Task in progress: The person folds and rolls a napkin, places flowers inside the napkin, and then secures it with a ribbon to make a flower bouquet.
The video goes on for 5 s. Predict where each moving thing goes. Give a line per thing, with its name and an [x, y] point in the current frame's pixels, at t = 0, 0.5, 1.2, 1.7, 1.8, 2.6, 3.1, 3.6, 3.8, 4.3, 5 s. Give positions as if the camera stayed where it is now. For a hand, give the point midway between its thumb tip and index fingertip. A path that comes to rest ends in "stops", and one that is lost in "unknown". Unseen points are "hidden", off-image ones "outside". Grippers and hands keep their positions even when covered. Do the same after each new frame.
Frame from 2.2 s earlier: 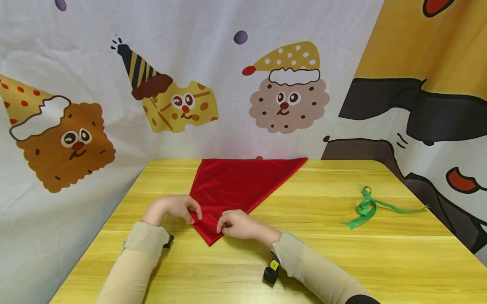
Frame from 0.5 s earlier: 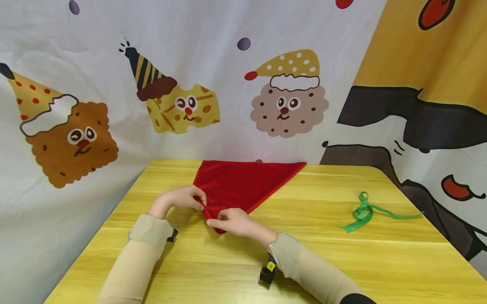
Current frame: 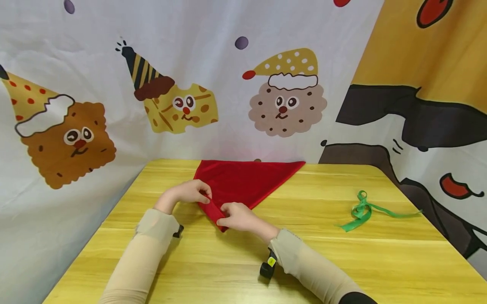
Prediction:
left hand: [209, 203] [217, 199] [221, 197] [219, 205] [219, 207] [219, 211] stops
right hand: [220, 222] [228, 217] [229, 218] [228, 217] [228, 217] [232, 214] [229, 217] [225, 228] [225, 229] [224, 232] [227, 227]

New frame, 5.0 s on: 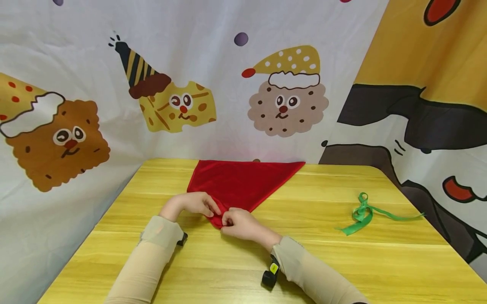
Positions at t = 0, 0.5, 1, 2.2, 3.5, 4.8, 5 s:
left hand: [217, 216] [215, 217] [214, 216] [233, 198] [233, 210] [233, 218] [235, 219]
right hand: [225, 230] [226, 224] [228, 220] [242, 207] [250, 210] [245, 218] [249, 216]

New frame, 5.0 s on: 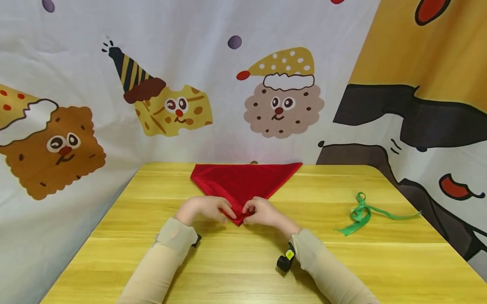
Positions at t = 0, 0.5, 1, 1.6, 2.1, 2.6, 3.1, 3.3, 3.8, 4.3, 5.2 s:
left hand: [232, 222] [233, 223] [229, 218] [223, 217] [223, 216] [225, 216] [226, 216] [226, 215] [226, 215] [227, 212] [230, 212]
right hand: [246, 218] [238, 219] [238, 223] [237, 227] [237, 226] [240, 223] [241, 221] [241, 220] [240, 222] [241, 219] [243, 217]

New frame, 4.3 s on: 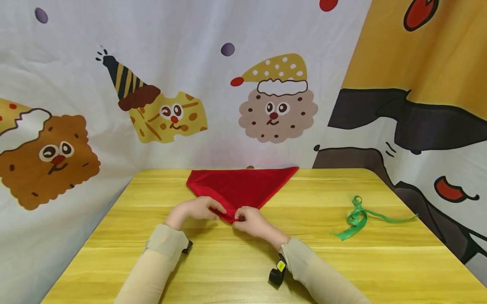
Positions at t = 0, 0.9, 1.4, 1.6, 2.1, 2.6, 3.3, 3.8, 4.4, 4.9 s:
left hand: [222, 217] [225, 218] [225, 220] [226, 221] [225, 220] [224, 211] [234, 202] [239, 200] [235, 206] [235, 207]
right hand: [237, 225] [239, 223] [238, 224] [238, 225] [238, 223] [243, 214] [252, 211] [256, 212] stops

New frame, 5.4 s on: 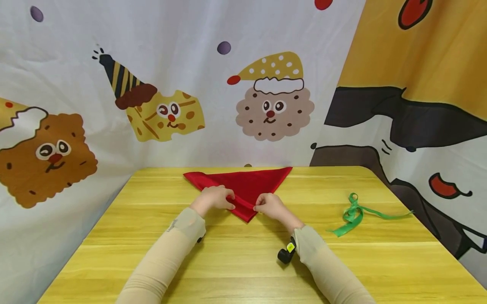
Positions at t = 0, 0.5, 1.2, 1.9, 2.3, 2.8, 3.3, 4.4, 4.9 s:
left hand: [235, 205] [235, 207] [230, 208] [228, 206] [228, 206] [228, 206] [228, 207] [223, 207] [221, 204]
right hand: [257, 209] [249, 209] [244, 221] [248, 219] [248, 216] [249, 212] stops

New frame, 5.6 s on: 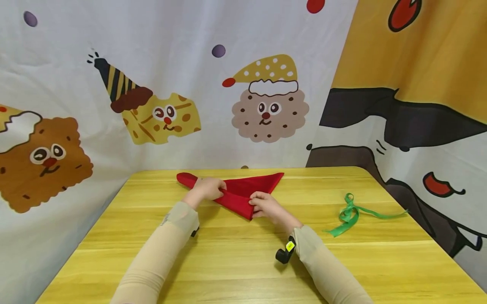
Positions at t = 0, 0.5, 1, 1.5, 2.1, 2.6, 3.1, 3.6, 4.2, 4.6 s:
right hand: [251, 203] [254, 203] [256, 205] [258, 205] [259, 206] [259, 205] [255, 211] [255, 207] [244, 217] [245, 220]

